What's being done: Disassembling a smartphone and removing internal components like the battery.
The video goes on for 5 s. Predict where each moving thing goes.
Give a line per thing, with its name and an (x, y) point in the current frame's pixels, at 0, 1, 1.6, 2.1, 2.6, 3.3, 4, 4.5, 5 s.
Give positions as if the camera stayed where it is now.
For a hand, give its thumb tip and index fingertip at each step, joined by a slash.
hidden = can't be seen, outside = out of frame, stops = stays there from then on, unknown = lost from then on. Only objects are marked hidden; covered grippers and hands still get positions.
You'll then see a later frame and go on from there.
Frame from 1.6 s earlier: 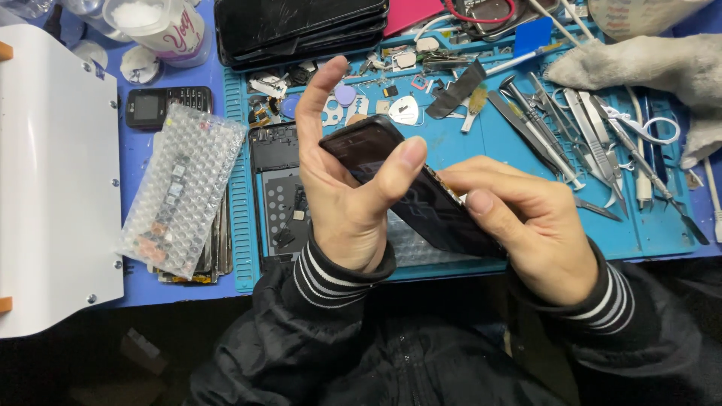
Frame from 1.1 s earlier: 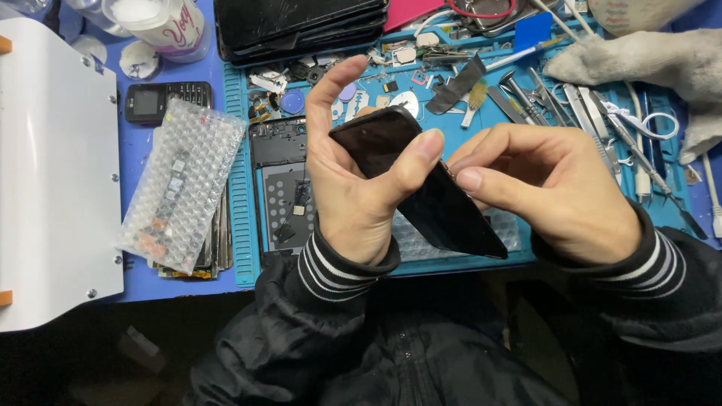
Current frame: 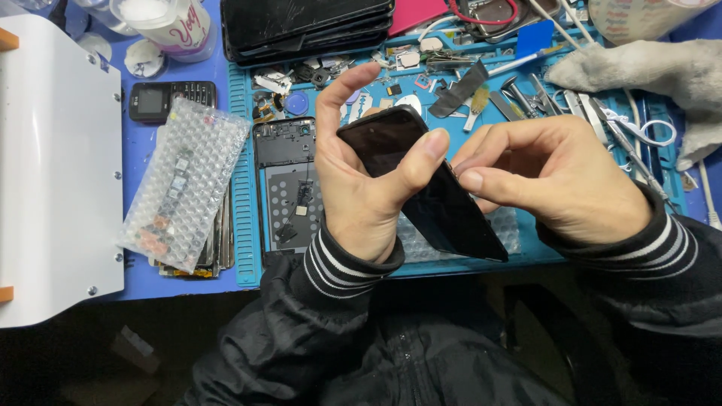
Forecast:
black smartphone with open back: (423, 185) (422, 184) (423, 180) (417, 181) (419, 181) (421, 161) (421, 159) (420, 155) (425, 160)
left hand: (434, 149)/(375, 70) (434, 145)/(375, 69) (436, 143)/(367, 68) (430, 144)/(362, 73) (429, 145)/(365, 76) (367, 104)/(356, 64) (342, 103)/(367, 67) (339, 96)/(359, 61) (333, 97)/(348, 77)
right hand: (471, 181)/(473, 188) (469, 178)/(472, 182) (473, 167)/(477, 170) (479, 163)/(481, 165) (482, 163)/(481, 161) (476, 128)/(462, 105) (449, 148)/(443, 92) (460, 146)/(447, 98) (454, 158)/(445, 116)

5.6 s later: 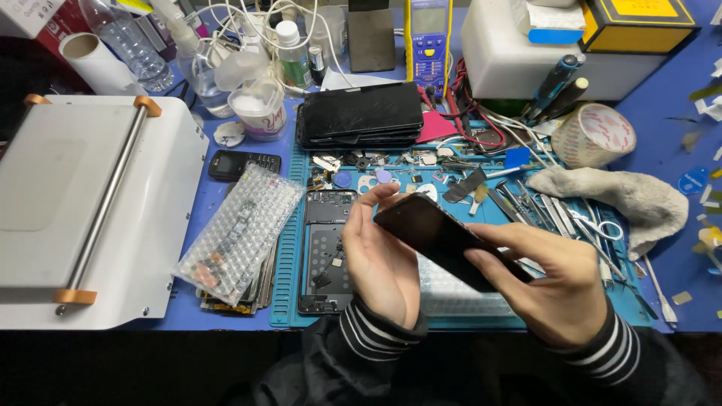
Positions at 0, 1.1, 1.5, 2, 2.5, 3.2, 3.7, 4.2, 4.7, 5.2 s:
black smartphone with open back: (453, 244) (462, 284) (474, 292) (475, 298) (475, 299) (464, 305) (444, 311) stops
yellow-edged phone battery: hidden (477, 286) (486, 295) (487, 299) (489, 301) (480, 308) stops
left hand: (355, 209)/(395, 186) (432, 307)/(413, 248) (452, 326)/(444, 242) (432, 333)/(440, 242) (434, 367)/(432, 259) (429, 355)/(417, 252) (444, 351)/(435, 290) (457, 360)/(439, 292) (450, 345)/(430, 291) (452, 345)/(433, 295)
right hand: (474, 261)/(469, 229) (478, 317)/(484, 295) (503, 322)/(509, 285) (500, 331)/(519, 270) (498, 333)/(507, 275) (492, 341)/(485, 299) (436, 368)/(429, 317) (486, 294)/(485, 280) (446, 285)/(438, 278) (454, 282)/(453, 274)

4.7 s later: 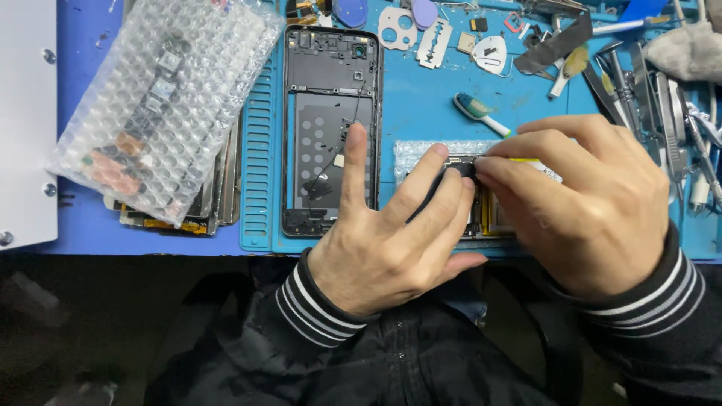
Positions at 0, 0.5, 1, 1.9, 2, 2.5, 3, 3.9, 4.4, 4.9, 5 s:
black smartphone with open back: (502, 196) (502, 196) (502, 196) (502, 196) (502, 196) (502, 196) (502, 196) (502, 196) (489, 204) (511, 201) (511, 201)
yellow-edged phone battery: (528, 192) (528, 192) (528, 192) (528, 192) (528, 192) (528, 192) (528, 192) (531, 228) (536, 217) (471, 58) (461, 35)
left hand: (480, 246)/(471, 178) (482, 246)/(475, 184) (480, 260)/(475, 196) (480, 243)/(474, 201) (483, 242)/(473, 203) (473, 252)/(460, 206) (490, 263)/(466, 177) (492, 262)/(473, 176) (489, 232)/(502, 200) (471, 356)/(487, 350) (468, 378)/(487, 374)
right hand: (495, 171)/(489, 161) (504, 167)/(507, 155) (489, 179)/(495, 139) (457, 149)/(467, 128) (464, 156)/(476, 137) (533, 169)/(543, 148) (489, 203)/(484, 173) (501, 199)/(513, 183) (520, 234)/(526, 192) unknown

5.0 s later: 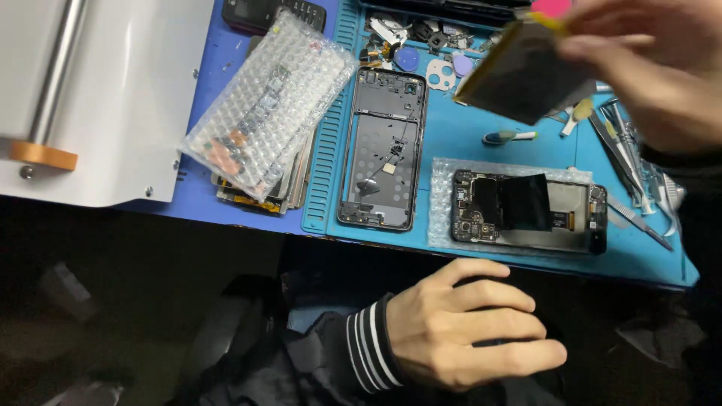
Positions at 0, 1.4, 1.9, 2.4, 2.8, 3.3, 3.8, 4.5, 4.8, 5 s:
yellow-edged phone battery: (528, 70) (434, 103) stops
left hand: (535, 349)/(555, 344) (631, 248)/(655, 252) (586, 249)/(585, 217) (575, 245)/(567, 213) (549, 244)/(560, 210) (532, 238)/(538, 211) (526, 248)/(526, 219) (525, 250)/(514, 234) (513, 254)/(536, 219) (523, 252)/(544, 219)
right hand: (580, 79)/(571, 60) outside (715, 267)/outside (601, 251)/(606, 234) (581, 240)/(582, 223) (566, 223)/(575, 236) (545, 208)/(560, 224) (550, 202)/(574, 221) (627, 213)/(638, 237) (703, 245)/outside

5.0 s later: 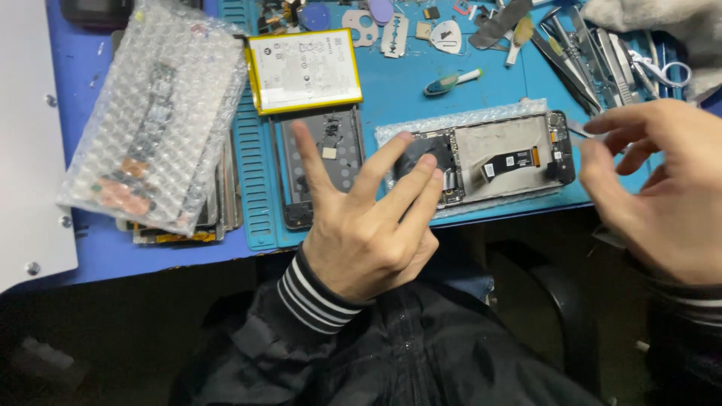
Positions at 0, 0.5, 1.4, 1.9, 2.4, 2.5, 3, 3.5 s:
left hand: (427, 211)/(437, 172) (557, 182)/(566, 109) (559, 183)/(582, 65) (554, 180)/(579, 62) (552, 183)/(585, 56) (551, 184)/(586, 54) (554, 188)/(574, 53) (551, 185)/(575, 53)
right hand: (589, 152)/(601, 121) (608, 123)/(594, 105) (607, 121)/(589, 109) (613, 124)/(575, 115) (599, 135)/(574, 115) (599, 135)/(574, 115) (595, 133)/(575, 126) (593, 147)/(578, 129)

